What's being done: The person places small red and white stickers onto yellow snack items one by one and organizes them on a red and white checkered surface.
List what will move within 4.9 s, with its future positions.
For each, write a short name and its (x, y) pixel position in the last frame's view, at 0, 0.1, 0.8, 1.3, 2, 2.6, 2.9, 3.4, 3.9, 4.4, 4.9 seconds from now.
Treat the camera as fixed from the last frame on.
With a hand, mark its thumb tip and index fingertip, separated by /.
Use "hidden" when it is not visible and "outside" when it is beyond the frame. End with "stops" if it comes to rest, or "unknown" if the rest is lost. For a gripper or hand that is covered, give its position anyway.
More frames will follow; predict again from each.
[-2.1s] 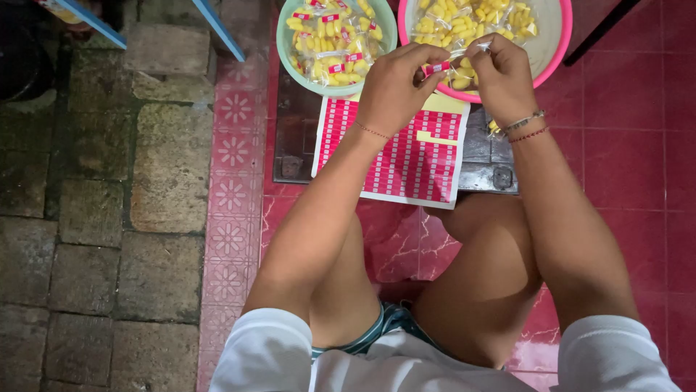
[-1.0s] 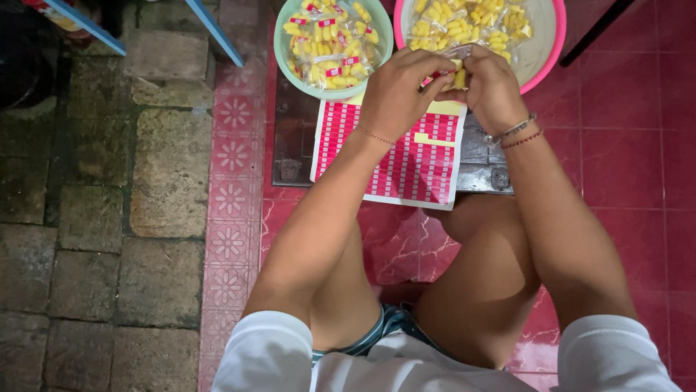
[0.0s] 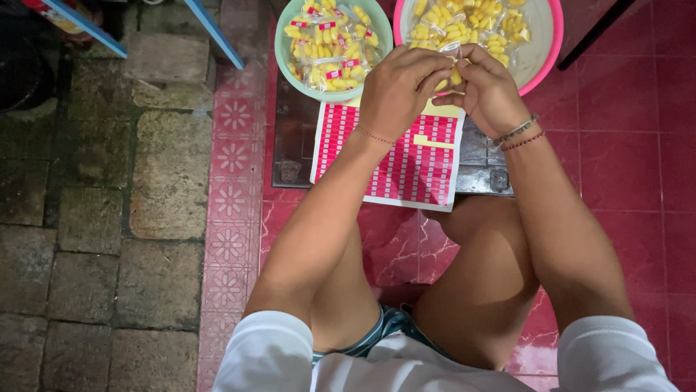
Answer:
left hand: (446, 70)/(451, 61) (446, 68)/(451, 60) (444, 69)/(448, 61) (443, 70)/(448, 65) (445, 70)/(447, 44) (440, 69)/(445, 43) (443, 66)/(450, 45) (448, 70)/(455, 48) (453, 73)/(456, 42) (443, 79)/(444, 29) (440, 79)/(447, 38)

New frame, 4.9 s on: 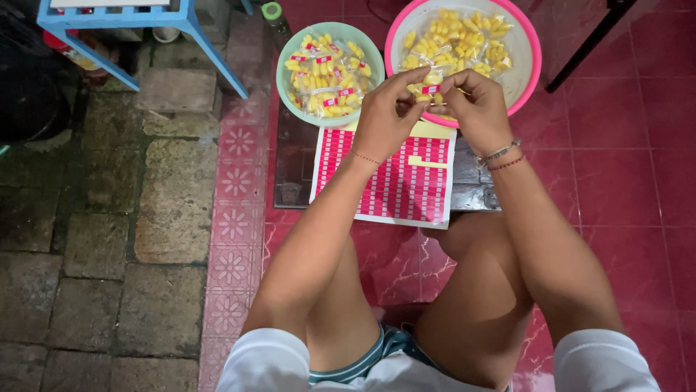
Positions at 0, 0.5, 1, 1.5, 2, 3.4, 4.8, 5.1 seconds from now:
left hand: (426, 105)/(429, 69) (428, 103)/(428, 68) (428, 103)/(428, 65) (428, 101)/(431, 65) (435, 96)/(432, 63) (427, 96)/(430, 66) (419, 83)/(434, 64) (416, 80)/(432, 62)

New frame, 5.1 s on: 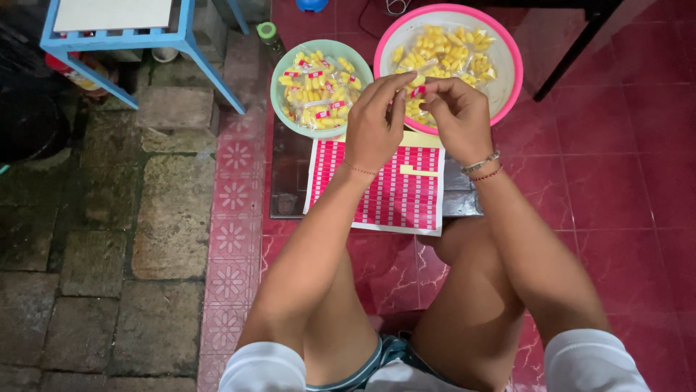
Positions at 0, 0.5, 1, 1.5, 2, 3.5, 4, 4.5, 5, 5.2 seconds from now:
small red and white sticker: (419, 91) hidden hidden hidden hidden hidden (400, 113) (403, 105) (406, 97) (407, 93)
left hand: (401, 92)/(415, 75) (405, 97)/(421, 73) (406, 101)/(422, 75) (408, 102)/(423, 74) (410, 103)/(426, 76) (408, 110)/(413, 64) (408, 104)/(419, 68) (399, 104)/(412, 65) (399, 97)/(409, 67) (404, 101)/(410, 67)
right hand: (429, 94)/(424, 91) (429, 103)/(419, 78) (426, 105)/(418, 76) (433, 94)/(420, 72) (435, 95)/(421, 69) (430, 100)/(415, 68) (431, 100)/(421, 71) (419, 105)/(417, 66) (430, 99)/(405, 71) (428, 90)/(424, 67)

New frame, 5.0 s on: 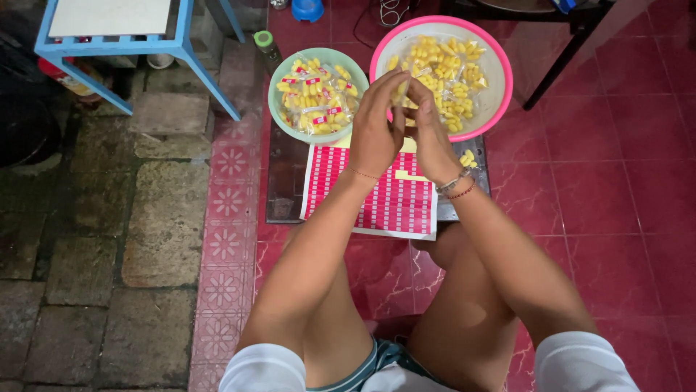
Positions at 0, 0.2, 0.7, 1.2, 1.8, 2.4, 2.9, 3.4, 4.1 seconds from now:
clear packet of yellow snacks: (400, 94) (404, 93) (411, 99) (414, 102) (403, 107) (397, 110) (396, 110) (310, 92) (313, 95)
small red and white sticker: (403, 103) (404, 100) (409, 102) (412, 105) (401, 110) (399, 113) (396, 112) (310, 91) hidden
left hand: (396, 103)/(406, 74) (400, 107)/(407, 74) (405, 107)/(408, 81) (407, 105)/(413, 86) (396, 107)/(402, 98) (399, 106)/(400, 99) (392, 110)/(392, 99) (304, 90)/(298, 82) (316, 90)/(310, 93)
right hand: (427, 104)/(402, 78) (424, 97)/(420, 75) (420, 100)/(423, 91) (422, 102)/(425, 94) (413, 111)/(414, 98) (411, 114)/(410, 101) (410, 113)/(409, 97) (418, 126)/(413, 117) (414, 118)/(422, 129)

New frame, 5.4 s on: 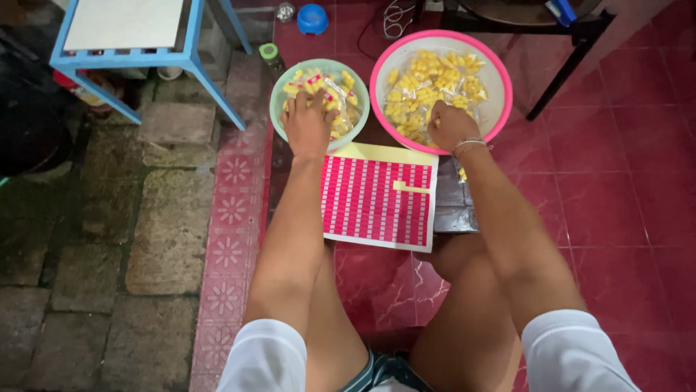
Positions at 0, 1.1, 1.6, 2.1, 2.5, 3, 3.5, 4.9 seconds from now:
clear packet of yellow snacks: hidden hidden hidden (437, 112) (435, 118) (419, 128) (413, 132) (418, 127)
left hand: (337, 114)/(322, 91) (343, 114)/(322, 120) (338, 105)/(328, 114) (372, 187)/(377, 173) (356, 222)/(374, 178) (361, 221)/(374, 179) (377, 220)/(374, 180) (411, 184)/(407, 174)
right hand: (431, 125)/(435, 122) (428, 124)/(432, 121) (430, 127)/(434, 124) (445, 123)/(441, 111) (437, 119)/(439, 108) (423, 132)/(421, 119) (418, 139)/(413, 121) (426, 136)/(419, 117)

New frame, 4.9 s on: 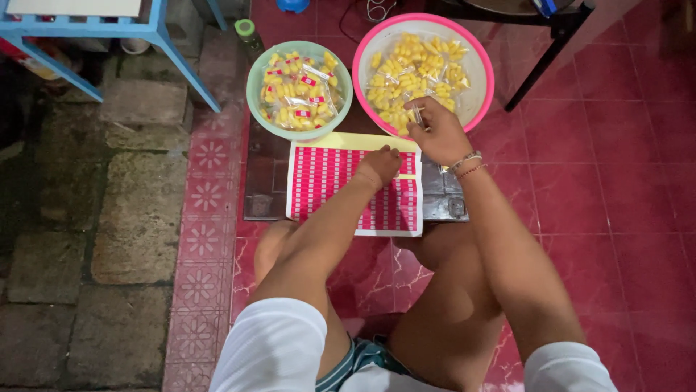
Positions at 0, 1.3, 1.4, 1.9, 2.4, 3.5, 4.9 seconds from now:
clear packet of yellow snacks: (406, 118) (418, 106) (423, 103) (421, 95) (411, 107) (406, 118) (398, 118)
small red and white sticker: hidden hidden (406, 148) (381, 116) (386, 114) (402, 119) (389, 119)
left hand: (395, 174)/(391, 164) (402, 164)/(409, 149) (404, 161)/(411, 149) (382, 127)/(385, 113) (386, 117)/(390, 108) (399, 126)/(404, 116) (394, 127)/(397, 120)
right hand: (414, 127)/(407, 107) (422, 117)/(422, 97) (426, 114)/(430, 94) (427, 97)/(435, 87) (414, 112)/(414, 85) (415, 104)/(404, 95) (399, 118)/(395, 95)

